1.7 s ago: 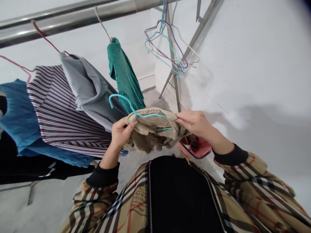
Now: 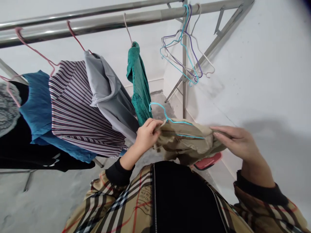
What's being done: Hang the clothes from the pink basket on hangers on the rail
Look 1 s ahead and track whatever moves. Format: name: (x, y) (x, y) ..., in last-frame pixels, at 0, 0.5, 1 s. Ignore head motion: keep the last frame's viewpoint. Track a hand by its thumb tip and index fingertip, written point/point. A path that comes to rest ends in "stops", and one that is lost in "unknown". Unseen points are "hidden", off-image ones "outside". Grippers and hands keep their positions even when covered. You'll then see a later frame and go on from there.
khaki shirt: (187, 142) (185, 122) (155, 84)
turquoise hanger: (167, 119) (175, 61) (146, 40)
left hand: (155, 129)/(161, 122) (154, 137)/(154, 128) (151, 140)/(150, 134)
right hand: (215, 135)/(209, 130) (212, 92)/(208, 87) (163, 71)/(159, 65)

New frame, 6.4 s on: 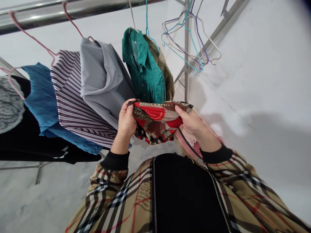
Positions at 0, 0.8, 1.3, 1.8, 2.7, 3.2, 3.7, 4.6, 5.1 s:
red patterned top: (158, 120) (163, 128) (169, 126) (176, 120) (169, 128) (148, 151) (150, 147) (148, 132) (150, 132)
turquoise hanger: (184, 24) (184, 24) (184, 24) (184, 24) (184, 24) (185, 17) (181, 19) (212, 129) (210, 127)
left hand: (133, 102)/(134, 100) (166, 120)/(167, 105) (162, 130)/(161, 123) (152, 123)/(154, 123) (146, 133)/(147, 136) (146, 143)/(149, 144) (147, 138)/(151, 138) (147, 118)/(150, 115) (153, 118)/(156, 119)
right hand: (174, 105)/(169, 104) (168, 113)/(166, 114) (183, 108)/(179, 107) (214, 91)/(215, 91) (203, 103)/(203, 105) (198, 71)/(198, 71) (186, 58)/(182, 61) (208, 132)/(202, 132) (203, 131)/(196, 132)

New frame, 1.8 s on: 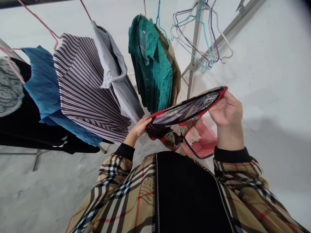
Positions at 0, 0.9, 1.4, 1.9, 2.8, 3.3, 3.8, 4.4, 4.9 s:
red patterned top: (180, 118) (173, 124) (152, 146) (154, 142) (151, 127) (153, 127) (159, 134) (157, 134) (162, 135)
turquoise hanger: (196, 17) (196, 17) (201, 8) (196, 10) (220, 128) (219, 127) (198, 126) (194, 122) (194, 118)
left hand: (154, 118)/(157, 119) (150, 128)/(150, 131) (150, 138)/(153, 139) (151, 133)/(155, 133) (152, 112)/(155, 110) (158, 113)/(160, 115) (160, 119)/(163, 119) (162, 122)/(161, 120) (167, 122)/(168, 119)
right hand: (223, 90)/(224, 90) (209, 103)/(208, 104) (207, 69)/(206, 69) (196, 53)/(191, 56) (212, 132)/(205, 131) (207, 130)/(199, 131) (192, 127)/(188, 132) (188, 121)/(181, 125) (190, 115)/(182, 118)

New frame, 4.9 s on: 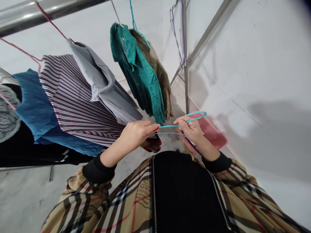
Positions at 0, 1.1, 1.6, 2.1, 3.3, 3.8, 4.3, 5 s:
khaki shirt: (160, 76) (160, 76) (160, 76) (160, 76) (160, 76) (160, 76) (160, 76) (144, 90)
turquoise hanger: (134, 25) (134, 25) (134, 25) (134, 25) (134, 25) (134, 25) (134, 25) (118, 31)
red patterned top: (153, 143) (158, 138) (158, 136) (158, 135) (202, 134) (214, 134) (229, 134) (184, 106)
turquoise hanger: (179, 126) (152, 121) (150, 123) (161, 120) (228, 90) (243, 81) (262, 69) (182, 9)
green shirt: (138, 72) (138, 72) (138, 72) (138, 72) (138, 72) (141, 88) (133, 95) (129, 99)
pale pink hanger: (116, 12) (116, 12) (116, 12) (116, 12) (116, 12) (112, 5) (85, 15) (85, 15)
left hand: (155, 130)/(158, 126) (136, 133)/(139, 129) (134, 134)/(137, 131) (140, 130)/(143, 127) (139, 114)/(138, 107) (146, 65)/(151, 67) (122, 74)/(128, 78) (141, 77)/(139, 76)

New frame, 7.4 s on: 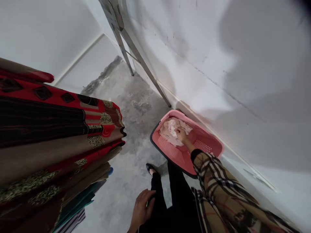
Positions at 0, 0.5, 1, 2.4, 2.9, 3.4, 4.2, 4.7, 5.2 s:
white lace top: (173, 128) (163, 180) hidden hidden hidden hidden hidden hidden hidden
left hand: (153, 199)/(156, 193) (159, 188)/(154, 167) unknown

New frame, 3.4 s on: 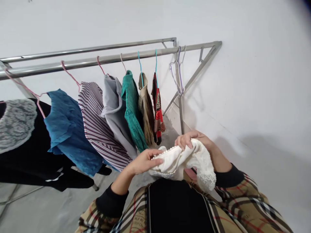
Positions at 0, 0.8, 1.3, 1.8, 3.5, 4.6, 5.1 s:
white lace top: (182, 161) (167, 155) (177, 149) (176, 150) (164, 143) (159, 150) (152, 171)
white hanger: (182, 62) (184, 61) (182, 60) (196, 56) hidden (168, 127) (168, 139)
purple hanger: (178, 61) (178, 61) (183, 58) (199, 56) (199, 59) stops
left hand: (164, 161)/(167, 159) (161, 146)/(160, 156) (168, 142)/(167, 153) (171, 144)/(170, 149) (160, 136)/(159, 132) (148, 144)/(150, 139) (144, 162)/(146, 154)
right hand: (190, 146)/(193, 150) (177, 78)/(179, 66) (183, 76)/(183, 71) (200, 71)/(198, 70) unknown

